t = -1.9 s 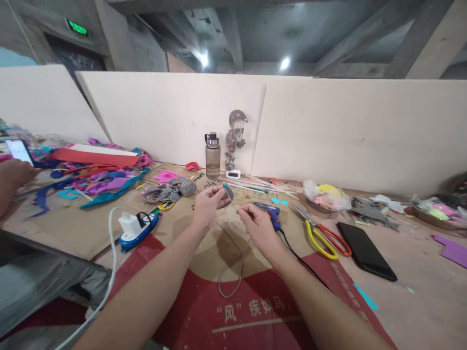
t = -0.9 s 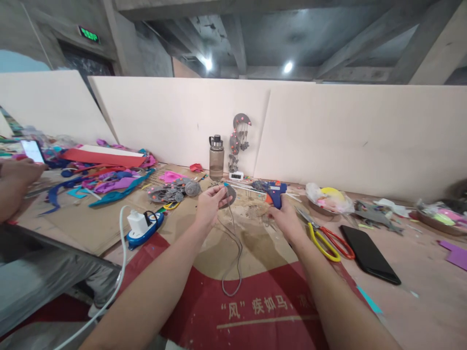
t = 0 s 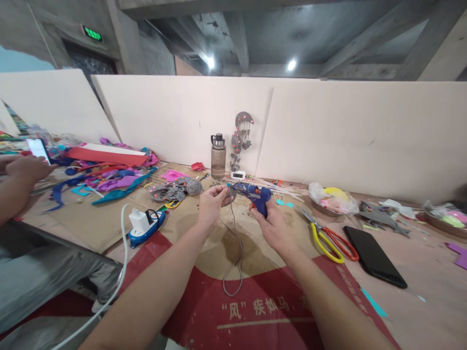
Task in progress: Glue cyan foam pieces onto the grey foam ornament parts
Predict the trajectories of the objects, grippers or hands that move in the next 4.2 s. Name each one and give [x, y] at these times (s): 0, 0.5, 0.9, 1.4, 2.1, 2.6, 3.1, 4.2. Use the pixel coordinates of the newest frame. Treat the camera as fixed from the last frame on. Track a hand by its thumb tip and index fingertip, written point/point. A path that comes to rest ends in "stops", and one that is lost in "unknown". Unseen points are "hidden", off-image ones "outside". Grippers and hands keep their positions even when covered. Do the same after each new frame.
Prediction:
grey foam crescent with string and cyan tip: [231, 194] [230, 194] [232, 194] [242, 200] [246, 207] [247, 208] stops
blue hot glue gun: [255, 194] [260, 193] [267, 207] [278, 216] hidden hidden hidden hidden
left hand: [232, 188]/[229, 189] [231, 187]/[228, 189] [232, 187]/[230, 189] [245, 201]/[244, 198] [250, 201]/[248, 203] [250, 202]/[247, 203] [253, 207]/[249, 208] [253, 202]/[251, 204]
right hand: [253, 208]/[251, 199] [258, 206]/[256, 197] [267, 214]/[271, 216] [245, 205]/[252, 201] [254, 200]/[253, 205] [253, 201]/[253, 204] [253, 206]/[256, 211] [251, 202]/[252, 204]

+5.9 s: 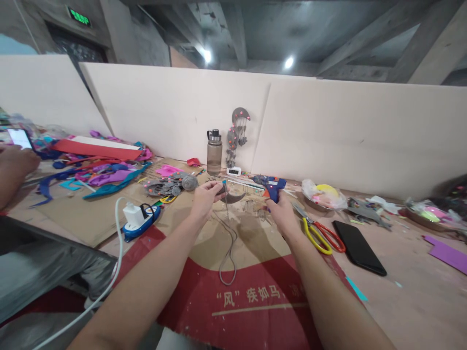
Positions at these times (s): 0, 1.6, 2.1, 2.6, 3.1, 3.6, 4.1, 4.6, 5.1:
grey foam crescent with string and cyan tip: [231, 196] [228, 194] [232, 194] [238, 197] [240, 204] [244, 215] [245, 218] [244, 215] [242, 211]
blue hot glue gun: [272, 186] [257, 189] [268, 206] [281, 210] stops
left hand: [225, 183]/[223, 186] [224, 181]/[222, 184] [228, 184]/[226, 186] [237, 194]/[238, 194] [242, 195]/[239, 197] [245, 199]/[241, 201] [245, 198]/[239, 200] [250, 203]/[246, 199] [249, 200]/[245, 198]
right hand: [267, 200]/[266, 191] [253, 200]/[253, 194] [268, 206]/[275, 207] [242, 198]/[244, 198] [246, 196]/[244, 198] [246, 200]/[245, 204] stops

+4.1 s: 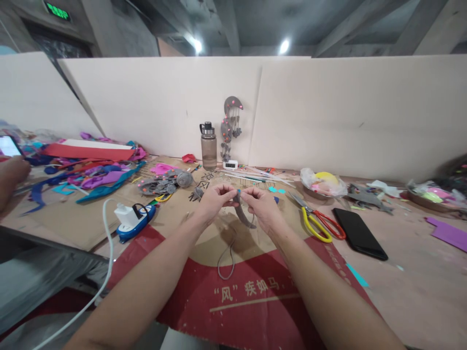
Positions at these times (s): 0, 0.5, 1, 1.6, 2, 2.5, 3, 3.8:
grey foam crescent with string and cyan tip: [241, 212] [239, 208] [237, 205] [219, 184] [192, 168] [218, 179] [229, 193] [233, 203]
left hand: [240, 192]/[234, 194] [245, 196]/[241, 192] [244, 193]/[240, 191] [209, 173]/[207, 174] [176, 163]/[175, 165] [224, 180]/[224, 176] [236, 185]/[234, 186] [239, 189]/[236, 192]
right hand: [240, 193]/[241, 197] [240, 191]/[241, 194] [242, 192]/[242, 195] [227, 214]/[229, 220] [241, 217]/[241, 227] [233, 198]/[236, 191] [238, 192]/[238, 190] [240, 195]/[238, 187]

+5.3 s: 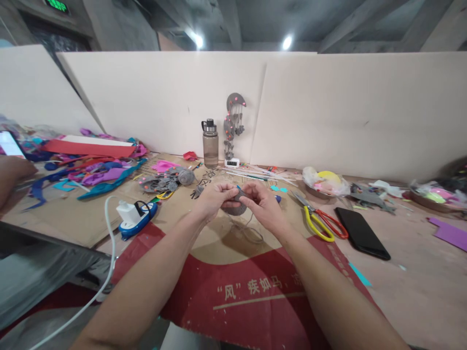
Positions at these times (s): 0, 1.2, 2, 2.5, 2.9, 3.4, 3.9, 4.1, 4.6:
grey foam crescent with string and cyan tip: [236, 206] [233, 194] [233, 194] [233, 194] [232, 193] [231, 194] [231, 193] [232, 194] [236, 198]
left hand: [244, 191]/[240, 195] [237, 184]/[234, 184] [237, 183]/[233, 183] [237, 183]/[234, 184] [235, 182]/[232, 183] [235, 182]/[231, 182] [235, 183]/[232, 183] [236, 183]/[233, 183] [243, 190]/[238, 189]
right hand: [241, 198]/[242, 194] [243, 192]/[251, 193] [249, 188]/[252, 192] [248, 194]/[253, 195] [245, 193]/[251, 196] [247, 192]/[251, 193] [245, 191]/[251, 195] [245, 190]/[256, 197] [245, 192]/[243, 192]

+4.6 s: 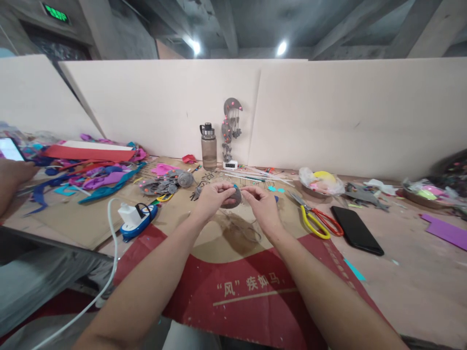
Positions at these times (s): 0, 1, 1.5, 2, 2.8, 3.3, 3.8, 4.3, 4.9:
grey foam crescent with string and cyan tip: [233, 198] [236, 201] [237, 199] [238, 200] [239, 197] [226, 187] [221, 186] [221, 187] [221, 183]
left hand: [240, 190]/[236, 190] [243, 194]/[239, 194] [242, 192]/[235, 191] [242, 191]/[242, 196] [242, 192]/[239, 193] [217, 173]/[217, 179] [211, 172]/[212, 176] [212, 173]/[212, 176] [228, 183]/[228, 183]
right hand: [243, 192]/[241, 192] [243, 190]/[242, 193] [241, 191]/[246, 197] [240, 191]/[247, 191] [239, 192]/[248, 189] [245, 190]/[249, 196] [243, 192]/[246, 197] [243, 192]/[249, 194] [232, 200]/[243, 190]

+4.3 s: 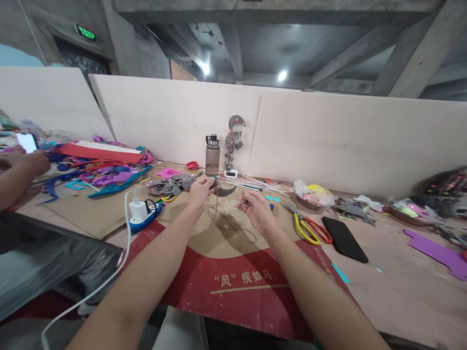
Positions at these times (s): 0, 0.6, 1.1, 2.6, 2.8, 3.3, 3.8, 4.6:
grey foam crescent with string and cyan tip: [223, 190] [224, 186] [234, 193] [239, 200] [239, 201] [241, 204] [242, 212] [238, 209]
left hand: [217, 177]/[216, 180] [230, 186]/[230, 187] [237, 188]/[236, 191] [240, 191]/[236, 192] [240, 192]/[237, 192] [241, 193]/[238, 194] [239, 197]/[234, 189] [245, 200]/[245, 201]
right hand: [243, 194]/[248, 197] [233, 201]/[243, 194] [237, 194]/[237, 195] [242, 193]/[241, 192] [244, 193]/[241, 193] [243, 193]/[242, 196] [238, 198]/[238, 193] [242, 195]/[243, 195]

